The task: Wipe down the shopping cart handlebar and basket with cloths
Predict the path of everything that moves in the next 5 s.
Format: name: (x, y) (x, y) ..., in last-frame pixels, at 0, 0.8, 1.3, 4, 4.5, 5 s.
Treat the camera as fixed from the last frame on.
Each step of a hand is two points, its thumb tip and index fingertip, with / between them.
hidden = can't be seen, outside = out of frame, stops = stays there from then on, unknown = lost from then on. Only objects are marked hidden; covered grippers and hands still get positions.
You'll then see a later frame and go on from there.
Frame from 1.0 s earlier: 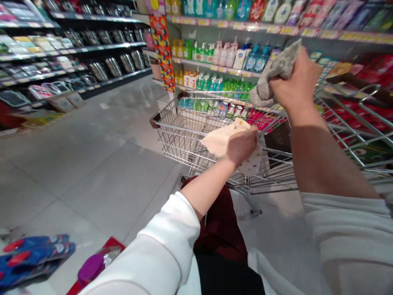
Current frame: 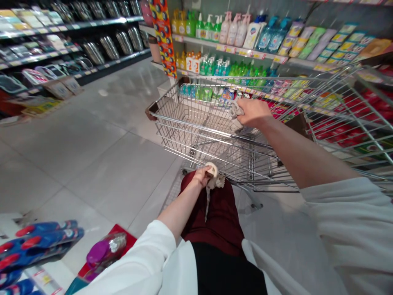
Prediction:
cream polka-dot cloth: (214, 176) (206, 162) (195, 161) hidden (146, 143) (165, 155)
grey cloth: (236, 113) (227, 123) (227, 124) (226, 124) (229, 125) (230, 126)
left hand: (213, 167)/(210, 166) (197, 153)/(198, 155) (183, 150)/(187, 152) unknown
right hand: (238, 117)/(239, 112) (229, 127)/(227, 122) (228, 129)/(228, 125) (228, 127)/(229, 126) (231, 128)/(232, 127) (232, 127)/(231, 126)

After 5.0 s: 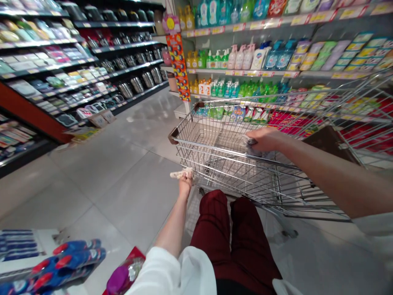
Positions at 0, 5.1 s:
cream polka-dot cloth: (185, 174) (261, 167)
left hand: (191, 171)/(191, 172) (299, 148)/(287, 157)
right hand: (251, 144)/(251, 144) (248, 153)/(245, 149)

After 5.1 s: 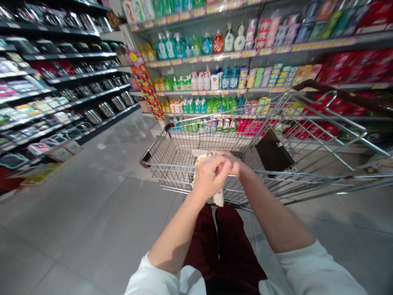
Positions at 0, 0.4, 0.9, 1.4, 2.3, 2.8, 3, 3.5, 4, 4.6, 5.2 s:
cream polka-dot cloth: (212, 180) (208, 181) (209, 172) (208, 163) (243, 146) (220, 175) (220, 174) (218, 175) (219, 173) (215, 172) (215, 171)
grey cloth: (212, 155) (213, 159) (222, 148) (228, 145) (296, 165) (301, 164) (300, 165) (259, 163) (292, 167) (277, 157) (346, 178)
left hand: (231, 162)/(230, 169) (211, 148)/(213, 155) (216, 158)/(213, 145) (206, 149)/(207, 145) (240, 151)/(247, 130) (251, 161)/(243, 165) (235, 156)/(226, 163) (230, 155)/(226, 160) (230, 155)/(225, 159) (226, 154)/(221, 159) (227, 153)/(221, 158)
right hand: (210, 167)/(208, 164) (210, 168)/(209, 161) (215, 152)/(217, 147) (241, 132)/(233, 135) (279, 172)/(282, 164) (278, 171)/(281, 165) (279, 172)/(281, 164) (249, 171)/(251, 158) (288, 173)/(290, 160) (288, 176)/(276, 163) (332, 187)/(319, 172)

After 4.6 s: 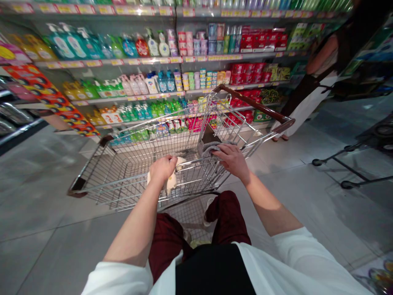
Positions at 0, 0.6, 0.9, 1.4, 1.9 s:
cream polka-dot cloth: (169, 177) (168, 176) (169, 177) (175, 176) (178, 176)
grey cloth: (210, 149) (247, 150) (263, 139) (274, 116) (277, 115)
left hand: (174, 158)/(172, 163) (174, 157)/(172, 163) (174, 157)/(171, 163) (180, 156)/(177, 163) (188, 154)/(185, 160)
right hand: (220, 160)/(211, 153) (242, 158)/(235, 151) (255, 153)/(248, 145) (282, 122)/(274, 114) (279, 118)/(277, 112)

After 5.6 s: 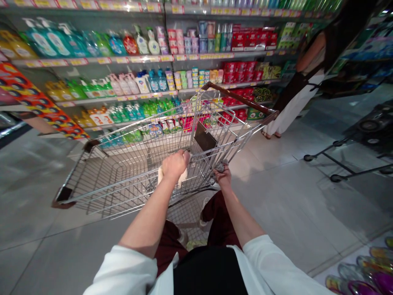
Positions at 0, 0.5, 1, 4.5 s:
grey cloth: (219, 168) (239, 129) (209, 148) (187, 157)
right hand: (217, 167)/(221, 162) (236, 135)/(239, 130) (211, 151)/(209, 145) (183, 163)/(184, 156)

